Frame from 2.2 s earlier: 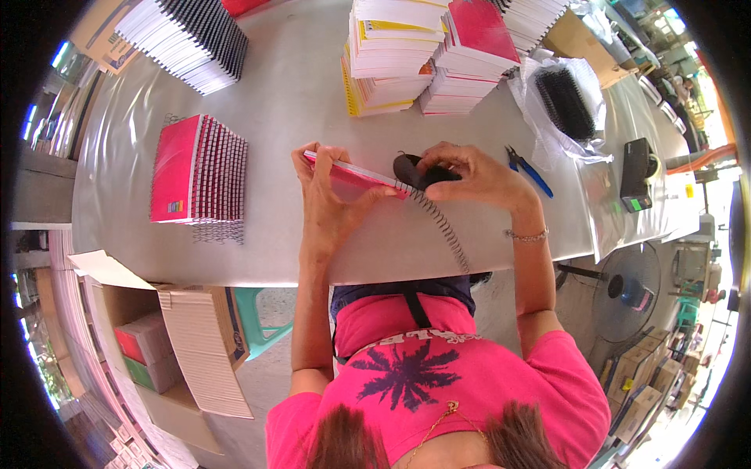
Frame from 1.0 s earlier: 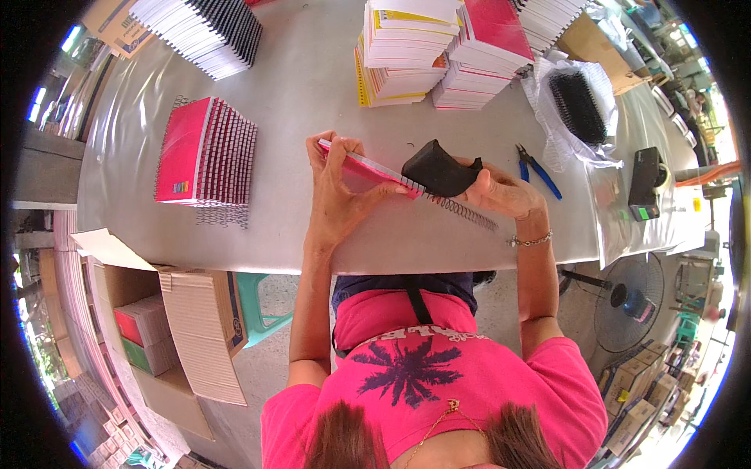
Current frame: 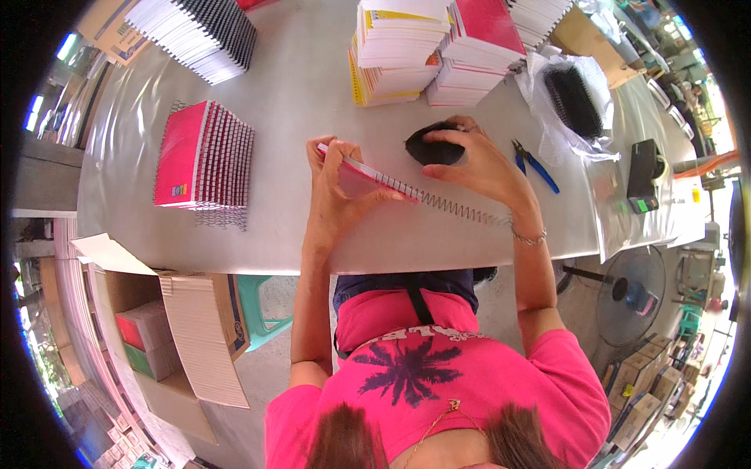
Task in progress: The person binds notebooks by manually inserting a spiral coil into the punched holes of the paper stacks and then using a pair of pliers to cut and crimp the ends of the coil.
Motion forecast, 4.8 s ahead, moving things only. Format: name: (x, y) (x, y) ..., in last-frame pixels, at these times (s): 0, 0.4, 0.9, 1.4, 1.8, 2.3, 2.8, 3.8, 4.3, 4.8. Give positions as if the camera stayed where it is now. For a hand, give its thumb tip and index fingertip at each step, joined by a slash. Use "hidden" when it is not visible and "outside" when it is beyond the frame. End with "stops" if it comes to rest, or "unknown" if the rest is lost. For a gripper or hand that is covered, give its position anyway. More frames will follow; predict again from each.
black rubber pad: (435, 144) (416, 172) (411, 163) (394, 179) (387, 146) (405, 140) (423, 146) stops
blue-handled pliers: (528, 162) (528, 162) (528, 162) (528, 162) (528, 162) (528, 162) (528, 162) (403, 213) (406, 233) (509, 149)
pink notebook: (366, 177) (362, 174) (363, 180) (351, 174) (372, 178) (388, 179) (429, 176) (432, 174) (430, 172) (230, 107)
black spiral coil: (446, 205) (429, 203) (418, 202) (412, 203) (402, 184) (405, 179) (441, 164) (437, 161) (432, 153) (211, 77)
left hand: (398, 194)/(358, 156) (398, 191)/(356, 154) (400, 198)/(359, 155) (391, 186)/(329, 128) (403, 193)/(330, 129) (398, 186)/(345, 125) (397, 173)/(391, 164) (386, 186)/(395, 168) (385, 190)/(390, 168) (180, 144)/(174, 130)
right hand: (427, 174)/(430, 137) (425, 208)/(405, 169) (420, 205)/(403, 159) (411, 223)/(380, 177) (403, 179)/(375, 155) (405, 169)/(399, 138) (519, 175)/(538, 155) (401, 233)/(409, 191) (413, 233)/(396, 205) (504, 161)/(511, 134)

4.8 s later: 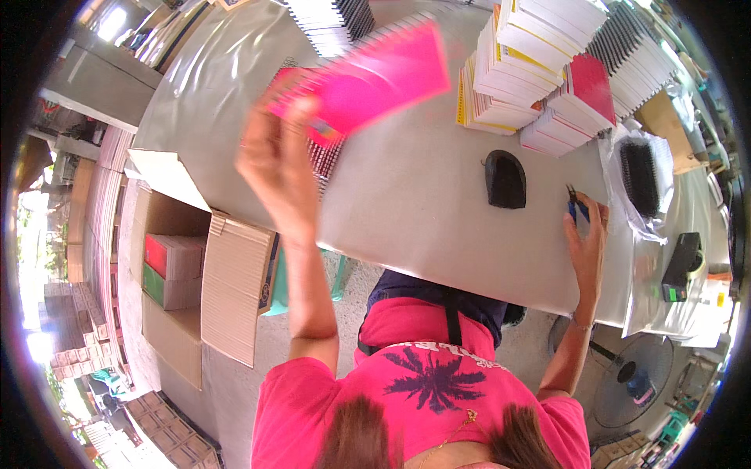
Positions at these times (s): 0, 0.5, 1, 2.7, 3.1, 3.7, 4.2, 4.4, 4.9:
pink notebook: (366, 84) (264, 93) (291, 116) (293, 105) stops
pink notebook: (591, 86) (591, 86) (591, 86) (516, 195) (456, 205) (450, 206) (453, 213) (456, 213) (458, 207)
black spiral coil: (352, 50) (286, 81) (310, 112) hidden hidden hidden hidden hidden hidden
left hand: (303, 98)/(298, 83) (278, 33)/(302, 34) (322, 72)/(336, 76) (528, 191)/(540, 180) (460, 210)/(474, 196) (505, 235)/(486, 207) (505, 232)/(490, 210) (507, 232)/(493, 210) (504, 225)/(490, 204)
right hand: (569, 216)/(581, 193) (573, 211)/(586, 192) (572, 213)/(585, 193) (633, 160)/(627, 149) (617, 166)/(622, 161) (650, 176)/(649, 161) (541, 229)/(537, 216) (530, 233)/(526, 221) (527, 230)/(533, 224)

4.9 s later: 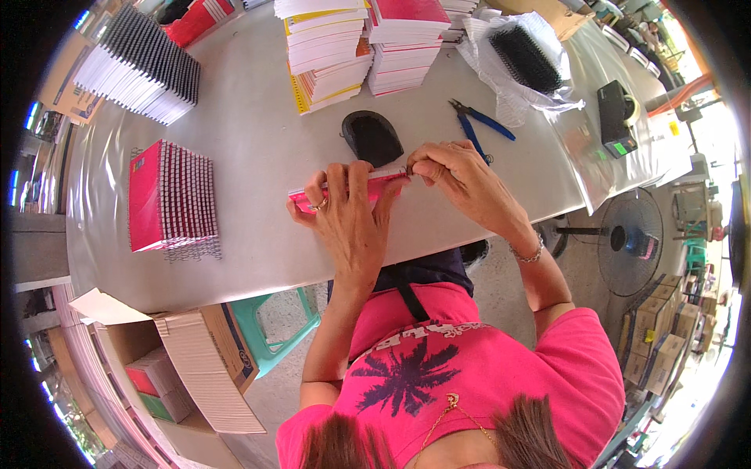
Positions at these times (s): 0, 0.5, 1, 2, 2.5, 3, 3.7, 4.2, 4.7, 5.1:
black rubber pad: (372, 138) (372, 138) (371, 139) (378, 176) (380, 156) (360, 194) (342, 178) (335, 175) (327, 166) (382, 135)
pink notebook: (350, 189) (351, 176) (334, 186) (317, 192) (328, 195) (305, 188) (311, 191) (321, 200) (331, 196) (360, 173)
black spiral coil: (437, 165) (444, 151) (432, 184) (406, 201) (405, 198) (394, 209) (372, 203) (356, 203) (340, 196) (359, 157)
left hand: (394, 183)/(366, 171) (362, 174)/(327, 151) (350, 193)/(313, 175) (344, 197)/(295, 178) (347, 199)/(292, 172) (333, 195)/(265, 156) (347, 202)/(274, 156) (346, 207)/(281, 159) (353, 205)/(284, 158) (326, 181)/(310, 167)
right hand: (416, 175)/(421, 165) (402, 162)/(406, 150) (390, 150)/(381, 137) (401, 198)/(382, 178) (412, 171)/(379, 159) (406, 233)/(375, 205) (375, 204)/(359, 184) (358, 206)/(349, 183) (348, 192)/(340, 169) (465, 129)/(485, 104)

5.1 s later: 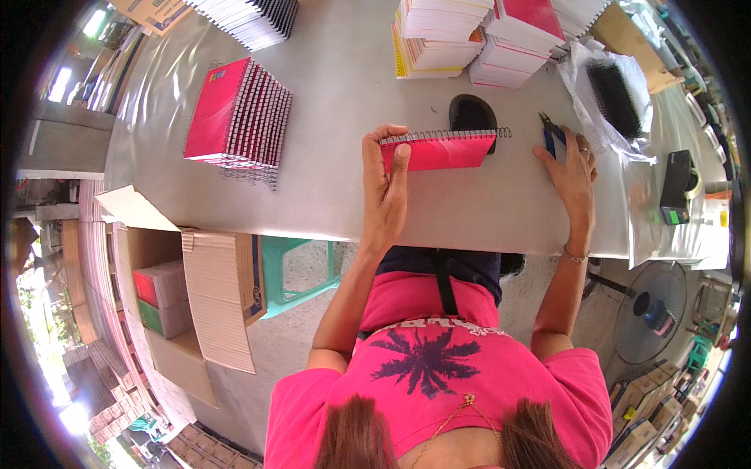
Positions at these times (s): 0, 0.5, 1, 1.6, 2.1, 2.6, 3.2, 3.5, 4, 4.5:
blue-handled pliers: (553, 135) (461, 179) (410, 183) (451, 206) (554, 142) (559, 148) stops
pink notebook: (439, 151) (435, 157) (446, 151) (422, 155) (206, 98) (220, 104) (213, 105) stops
pink notebook: (532, 15) (532, 15) (532, 15) (532, 15) (532, 15) (532, 15) (539, 7) (559, 0) (460, 157) (407, 161)
black spiral coil: (446, 135) (447, 144) (448, 140) (419, 135) (177, 92) (197, 94) hidden hidden hidden hidden
left hand: (409, 147)/(395, 130) (405, 155)/(405, 139) (394, 162)/(405, 141) (380, 163)/(378, 143) (167, 119)/(169, 120) (183, 129)/(186, 130) (198, 123)/(191, 121) (346, 93)/(339, 85) (424, 155)/(448, 126) (385, 166)/(401, 146)
right hand: (545, 145)/(568, 128) (452, 203)/(473, 154) (409, 205)/(425, 166) (449, 201)/(440, 188) (548, 140)/(555, 124) (579, 24)/(568, 23) (559, 19)/(555, 18) (568, 21)/(575, 11) (513, 125)/(507, 106) (597, 84)/(599, 76)

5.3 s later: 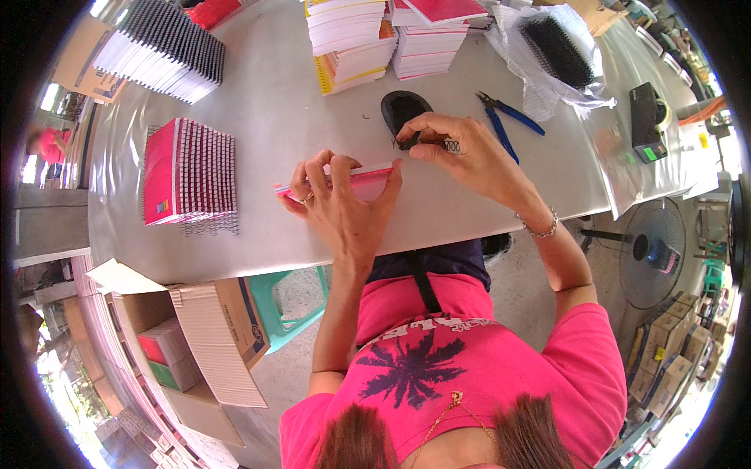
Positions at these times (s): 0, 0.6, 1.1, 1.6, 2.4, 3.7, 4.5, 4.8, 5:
black rubber pad: (406, 114) (406, 114) (406, 114) (406, 114) (406, 114) (392, 160) (404, 140) (391, 171) (388, 166)
pink notebook: (346, 182) (342, 180) (340, 178) (338, 174) (337, 172) (327, 178) (343, 179) stops
black spiral coil: (428, 143) (416, 154) (420, 148) (429, 148) (433, 134) (420, 188) (429, 187) (420, 201) (414, 194)
left hand: (389, 169)/(354, 166) (388, 169)/(358, 163) (391, 167)/(358, 160) (378, 166)/(354, 153) (362, 171)/(316, 156) (355, 184)/(308, 162) (370, 187)/(301, 144) (369, 187)/(290, 139) (370, 189)/(296, 140)
right hand: (415, 152)/(406, 139) (413, 160)/(412, 153) (417, 155)/(411, 144) (398, 153)/(402, 142) (379, 159)/(380, 142) (410, 181)/(390, 158) (420, 173)/(399, 128) (428, 204)/(391, 170) (437, 204)/(396, 168)

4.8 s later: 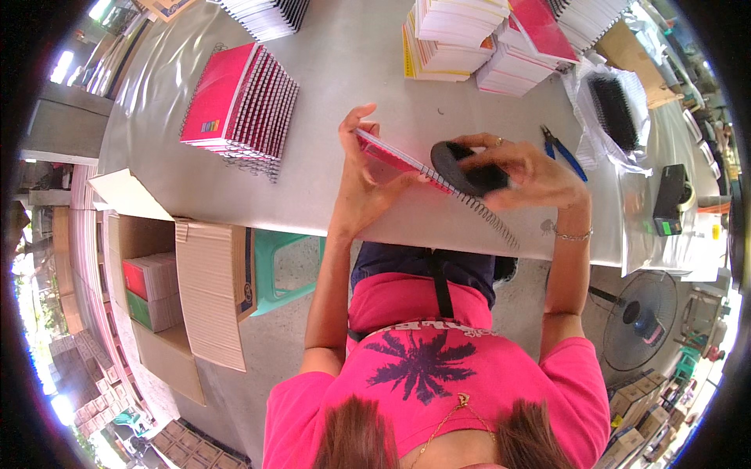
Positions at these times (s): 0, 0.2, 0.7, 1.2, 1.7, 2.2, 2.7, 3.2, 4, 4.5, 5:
black rubber pad: (467, 168) (470, 162) (455, 161) (432, 149) (430, 141) (445, 116) (486, 114) stops
blue-handled pliers: (557, 149) (557, 149) (557, 149) (557, 149) (557, 149) (557, 149) (556, 152) (443, 181) (427, 210) (544, 154) (562, 144)
pink notebook: (404, 163) (405, 161) (405, 164) (384, 154) (410, 167) (415, 164) (434, 152) (434, 147) (438, 146) (199, 78) (218, 99)
black spiral coil: (475, 205) (473, 197) (457, 189) (448, 185) (427, 170) (427, 159) (443, 139) (434, 130) (433, 130) (221, 49) (241, 90)
left hand: (425, 177)/(366, 106) (427, 180)/(370, 109) (427, 181)/(373, 111) (423, 184)/(377, 115) (427, 181)/(380, 114) (425, 169)/(382, 118) (409, 148)/(397, 131) (405, 149)/(404, 130) (389, 159)/(400, 138) (157, 18)/outside (248, 40)/(272, 43)
right hand: (486, 209)/(457, 168) (497, 211)/(466, 167) (468, 198)/(443, 157) (444, 193)/(425, 152) (441, 175)/(423, 143) (447, 142)/(443, 114) (550, 167)/(568, 144) (442, 207)/(456, 152) (448, 193)/(418, 202) (535, 163)/(543, 137) (554, 149)/(563, 120)

